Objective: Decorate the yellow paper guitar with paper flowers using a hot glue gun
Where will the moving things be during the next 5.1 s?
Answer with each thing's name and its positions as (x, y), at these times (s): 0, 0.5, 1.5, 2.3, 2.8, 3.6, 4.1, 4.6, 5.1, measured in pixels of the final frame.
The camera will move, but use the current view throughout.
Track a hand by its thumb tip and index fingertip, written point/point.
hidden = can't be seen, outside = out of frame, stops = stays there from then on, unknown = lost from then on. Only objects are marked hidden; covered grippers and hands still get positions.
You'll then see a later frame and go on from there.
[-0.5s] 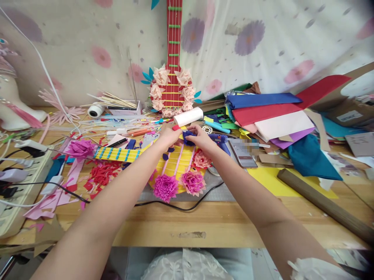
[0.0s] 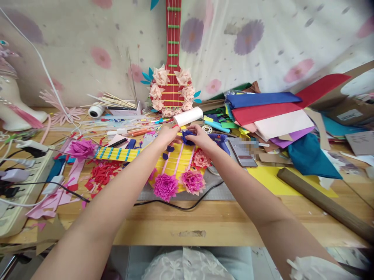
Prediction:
blue hot glue gun: (220, 138) (220, 138) (220, 138) (220, 139) (219, 139) (195, 137) (192, 137) stops
left hand: (183, 129)/(181, 129) (184, 130)/(182, 132) (162, 148)/(161, 147) (165, 148)/(162, 149) (163, 148)/(159, 145) (163, 145)/(157, 142) stops
right hand: (186, 137)/(187, 129) (186, 137)/(188, 130) (211, 151)/(213, 152) (219, 147)/(224, 143) (213, 142)/(216, 144) (190, 144)/(188, 140) (187, 145)/(185, 141) stops

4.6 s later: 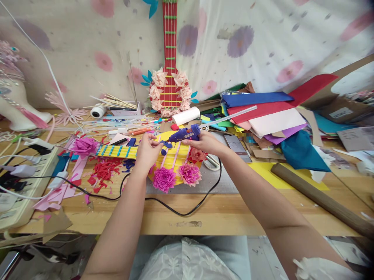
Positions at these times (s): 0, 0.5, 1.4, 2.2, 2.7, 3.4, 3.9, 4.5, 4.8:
blue hot glue gun: (187, 134) (185, 133) (217, 135) (219, 137) stops
dark blue paper petal: (162, 143) (163, 144) (167, 140) (179, 136) (185, 135) hidden hidden hidden hidden
left hand: (163, 144)/(155, 139) (163, 144)/(155, 140) (170, 140)/(165, 140) (180, 137)/(175, 135) (188, 131)/(184, 130) (192, 141)/(194, 126) (192, 140)/(198, 132) (188, 137)/(191, 136) (186, 135)/(189, 135)
right hand: (182, 141)/(181, 139) (181, 141)/(180, 138) (211, 137)/(214, 142) (201, 145)/(206, 146) (186, 128)/(188, 130) (206, 139)/(206, 134) (200, 136)/(203, 132) (197, 139)/(198, 134) (193, 137)/(194, 132)

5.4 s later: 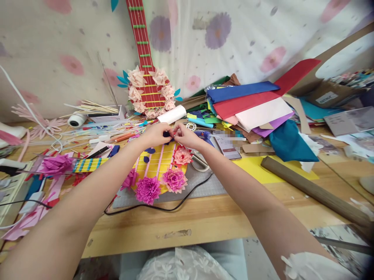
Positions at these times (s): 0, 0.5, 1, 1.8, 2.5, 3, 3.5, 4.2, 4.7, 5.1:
dark blue paper petal: (146, 159) (146, 159) (146, 159) (146, 159) (146, 159) (144, 155) (146, 146) (147, 146) (145, 147) (143, 148)
left hand: (169, 138)/(172, 137) (170, 137)/(172, 137) (169, 138)/(172, 137) (153, 133)/(156, 130) (145, 161)/(145, 155) (142, 156)/(142, 157) (146, 147)/(141, 143) (145, 147)/(143, 141) (142, 147)/(140, 142) (141, 144)/(137, 142)
right hand: (175, 138)/(175, 133) (178, 142)/(175, 133) (174, 141)/(172, 133) (185, 140)/(188, 134) (197, 149)/(198, 152) (196, 152)/(199, 154) (197, 152)/(199, 154) (197, 151)/(199, 154) (203, 142)/(210, 140) (202, 136)/(204, 137)

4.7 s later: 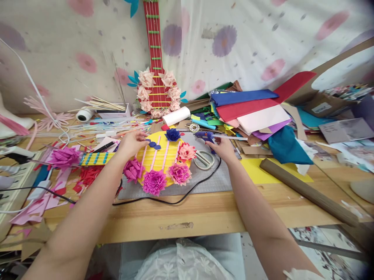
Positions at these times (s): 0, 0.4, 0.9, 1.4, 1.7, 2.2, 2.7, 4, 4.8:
blue hot glue gun: (206, 137) (210, 132) (196, 125) (192, 121) (186, 124) (179, 123) (173, 122) (182, 133) (181, 131)
dark blue paper petal: (151, 143) (150, 143) (151, 143) (153, 145) (155, 142) (159, 143) (163, 143) (157, 143) (157, 142)
left hand: (149, 143)/(147, 138) (149, 139)/(145, 137) (156, 141)/(152, 140) (154, 139)/(150, 139) (157, 143)/(154, 142) (163, 143)/(156, 138) (168, 141)/(158, 138) (159, 143)/(154, 141) (160, 143)/(154, 142)
right hand: (206, 142)/(213, 140) (205, 136)/(207, 138) (193, 131)/(193, 137) (188, 127)/(189, 132) (181, 131)/(182, 135) (170, 136)/(174, 132) (165, 141)/(169, 132) (178, 140)/(180, 141) (177, 137)/(179, 138)

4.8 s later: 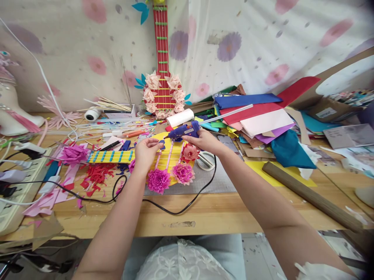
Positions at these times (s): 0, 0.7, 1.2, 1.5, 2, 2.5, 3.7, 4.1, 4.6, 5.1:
blue hot glue gun: (185, 132) (209, 137) stops
dark blue paper petal: (162, 142) (161, 138) (159, 134) (158, 132) (165, 137) (172, 138) hidden hidden hidden hidden
left hand: (165, 143)/(159, 142) (164, 141)/(159, 136) (161, 134)/(157, 132) (160, 131)/(157, 128) (164, 137)/(162, 132) (168, 139)/(165, 132) (172, 134)/(169, 134) (174, 131)/(171, 135) (174, 132)/(172, 136) (160, 144)/(156, 144)
right hand: (182, 137)/(183, 138) (204, 139)/(209, 141) (206, 154)/(216, 150) (171, 138)/(177, 125) (172, 135)/(177, 125) (173, 134)/(177, 126) (175, 135)/(178, 127) (175, 135)/(177, 127) (174, 135)/(177, 127) (193, 140)/(195, 137)

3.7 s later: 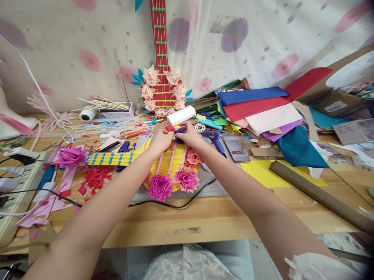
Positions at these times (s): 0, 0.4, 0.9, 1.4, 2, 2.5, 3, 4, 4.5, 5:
left hand: (174, 134)/(170, 134) (175, 131)/(172, 135) (175, 132)/(173, 136) (161, 145)/(156, 146) (160, 147)/(156, 146) (159, 146)/(156, 145) (158, 143)/(157, 145) (158, 142)/(156, 145) (159, 144)/(157, 144) (160, 141)/(159, 144)
right hand: (176, 135)/(179, 126) (176, 135)/(179, 126) (176, 134)/(178, 126) (196, 140)/(198, 137) (219, 149)/(228, 150) (208, 141)/(212, 140) (208, 140)/(214, 139) (209, 143)/(214, 142) stops

